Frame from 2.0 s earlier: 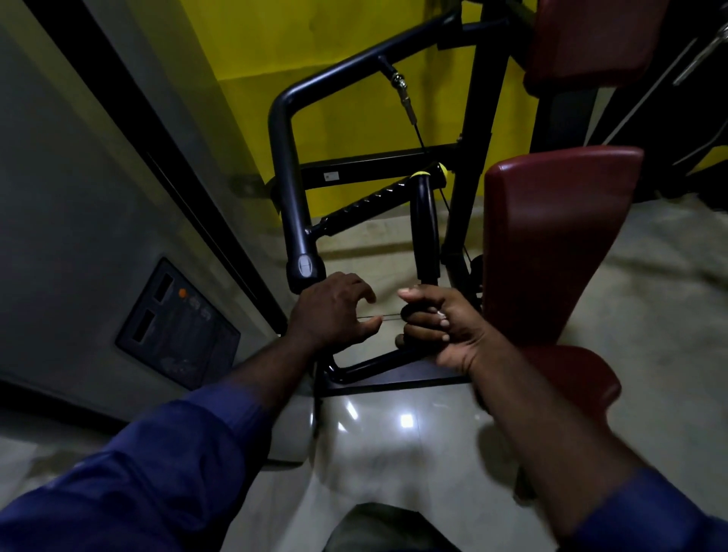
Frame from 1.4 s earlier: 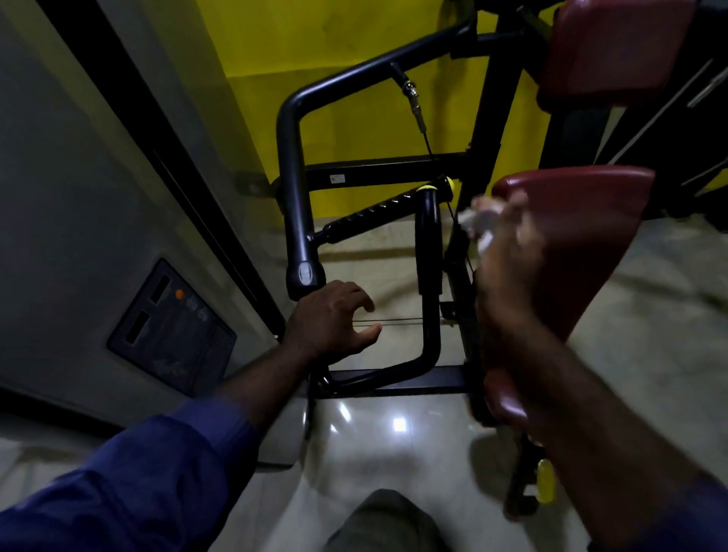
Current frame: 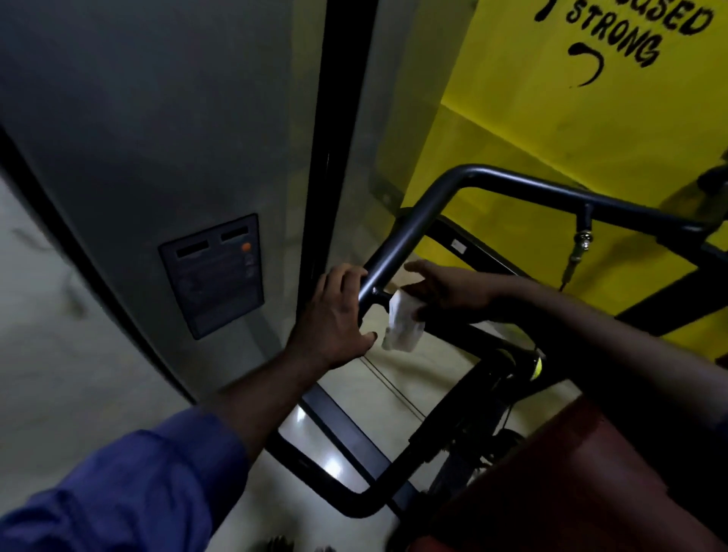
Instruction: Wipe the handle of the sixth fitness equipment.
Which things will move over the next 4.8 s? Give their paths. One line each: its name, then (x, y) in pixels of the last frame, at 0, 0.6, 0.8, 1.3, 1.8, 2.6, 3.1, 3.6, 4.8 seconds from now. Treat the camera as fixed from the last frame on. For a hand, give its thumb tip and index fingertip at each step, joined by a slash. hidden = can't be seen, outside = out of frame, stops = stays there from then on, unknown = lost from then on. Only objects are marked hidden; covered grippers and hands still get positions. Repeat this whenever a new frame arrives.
white cleaning wipe: (403, 320) (396, 323) (442, 332) (402, 314) (399, 322) (403, 328) (463, 344) (506, 362) (504, 364)
right hand: (409, 319)/(408, 273) (382, 300)/(377, 315) (421, 337)/(436, 352) (382, 295)/(410, 343) (395, 331)/(410, 344) (390, 295)/(385, 320) (441, 360)/(445, 359) (462, 353)/(497, 376) (516, 338)/(516, 355)

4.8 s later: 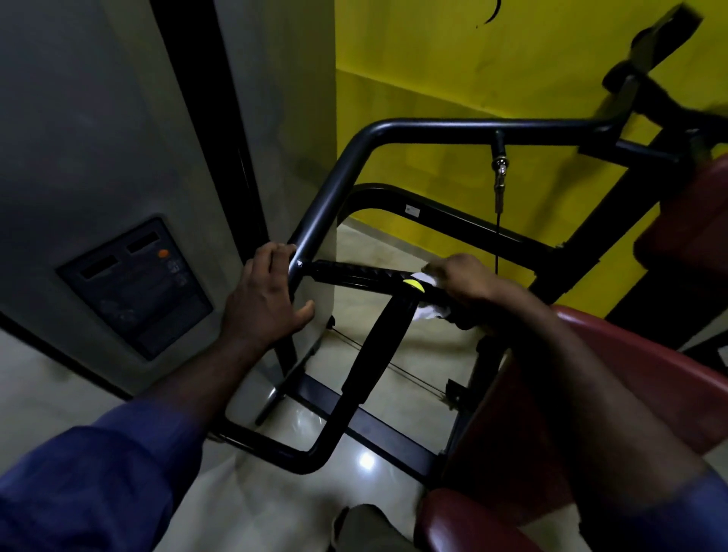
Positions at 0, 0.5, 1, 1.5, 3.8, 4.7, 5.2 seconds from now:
white cleaning wipe: (427, 296) (429, 294) (471, 280) (433, 291) (331, 259) (325, 273) (380, 277)
right hand: (435, 270)/(432, 283) (437, 275)/(432, 289) (507, 256)/(467, 262) (434, 292)/(437, 271) (320, 242)/(337, 259) (353, 290)/(333, 290) (431, 295)/(423, 307)

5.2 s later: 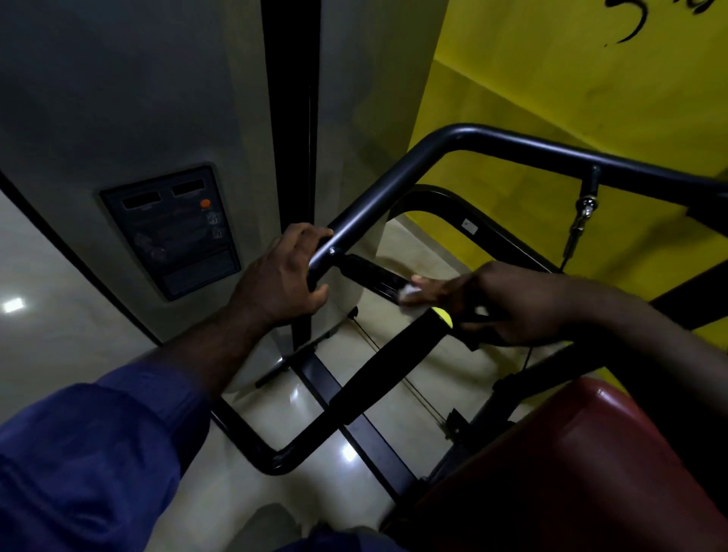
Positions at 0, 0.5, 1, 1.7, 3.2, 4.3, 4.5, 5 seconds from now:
white cleaning wipe: (409, 294) (342, 265) (414, 289) (573, 536) hidden hidden hidden hidden
left hand: (326, 289)/(329, 233) (325, 289)/(323, 234) (332, 297)/(339, 231) (476, 365)/(485, 319) unknown
right hand: (460, 331)/(446, 342) (357, 277)/(341, 245) (400, 308)/(419, 321) (613, 529)/outside unknown

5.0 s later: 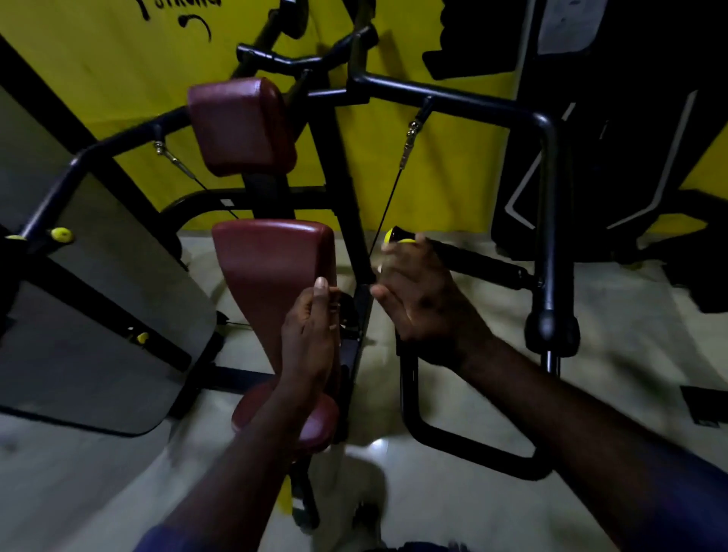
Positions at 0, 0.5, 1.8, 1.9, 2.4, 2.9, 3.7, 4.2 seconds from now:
white cleaning wipe: (388, 305) (390, 286) (406, 398) (414, 418) (391, 388) (412, 374) (403, 381) (400, 361)
left hand: (320, 276)/(344, 296) (349, 284)/(363, 288) (434, 268)/(420, 276) (438, 279)/(420, 285) (443, 279)/(419, 289) (445, 275)/(420, 281) (442, 290)/(419, 295) (444, 294)/(426, 297)
right hand: (376, 284)/(384, 288) (404, 303)/(385, 282) (390, 387)/(416, 406) (407, 414)/(427, 429) (366, 395)/(398, 358) (389, 370)/(416, 366) (394, 369)/(410, 369) (377, 362)/(420, 345)

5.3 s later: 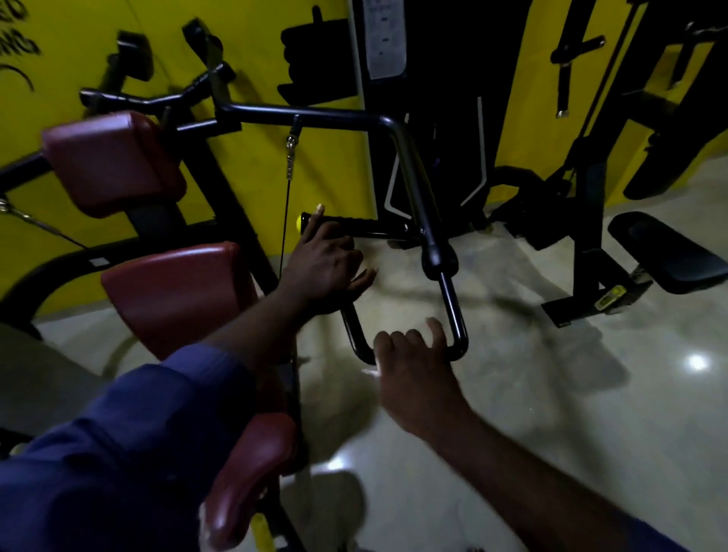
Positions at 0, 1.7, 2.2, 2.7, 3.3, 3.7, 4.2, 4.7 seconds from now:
white cleaning wipe: (371, 373) (455, 313) (457, 311) (458, 308) (394, 333) (348, 352) (353, 333) (409, 226)
left hand: (373, 271)/(346, 275) (389, 301)/(377, 319) unknown
right hand: (392, 366)/(396, 356) (429, 294)/(454, 311) unknown

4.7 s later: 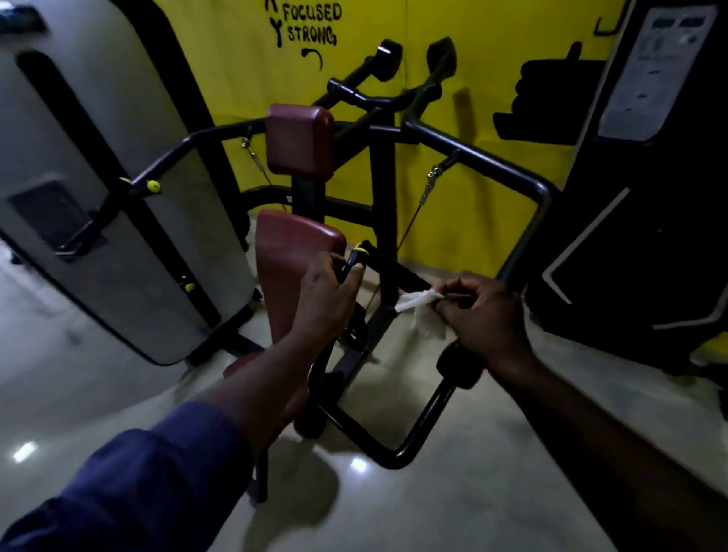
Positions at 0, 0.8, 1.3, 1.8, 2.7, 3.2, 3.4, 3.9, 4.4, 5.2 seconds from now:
white cleaning wipe: (422, 307) (389, 272) (373, 255) (375, 273) (383, 301) (342, 250) (355, 229) hidden hidden hidden
left hand: (359, 265)/(347, 268) (347, 241)/(343, 258) unknown
right hand: (437, 300)/(434, 293) (350, 250)/(351, 244) (376, 242)/(382, 279) (356, 265)/(377, 277) (365, 271)/(357, 270) (328, 236)/(338, 262) (342, 215)/(337, 234) (361, 250)/(358, 261) (379, 238)/(377, 279) (440, 335)/(405, 297)

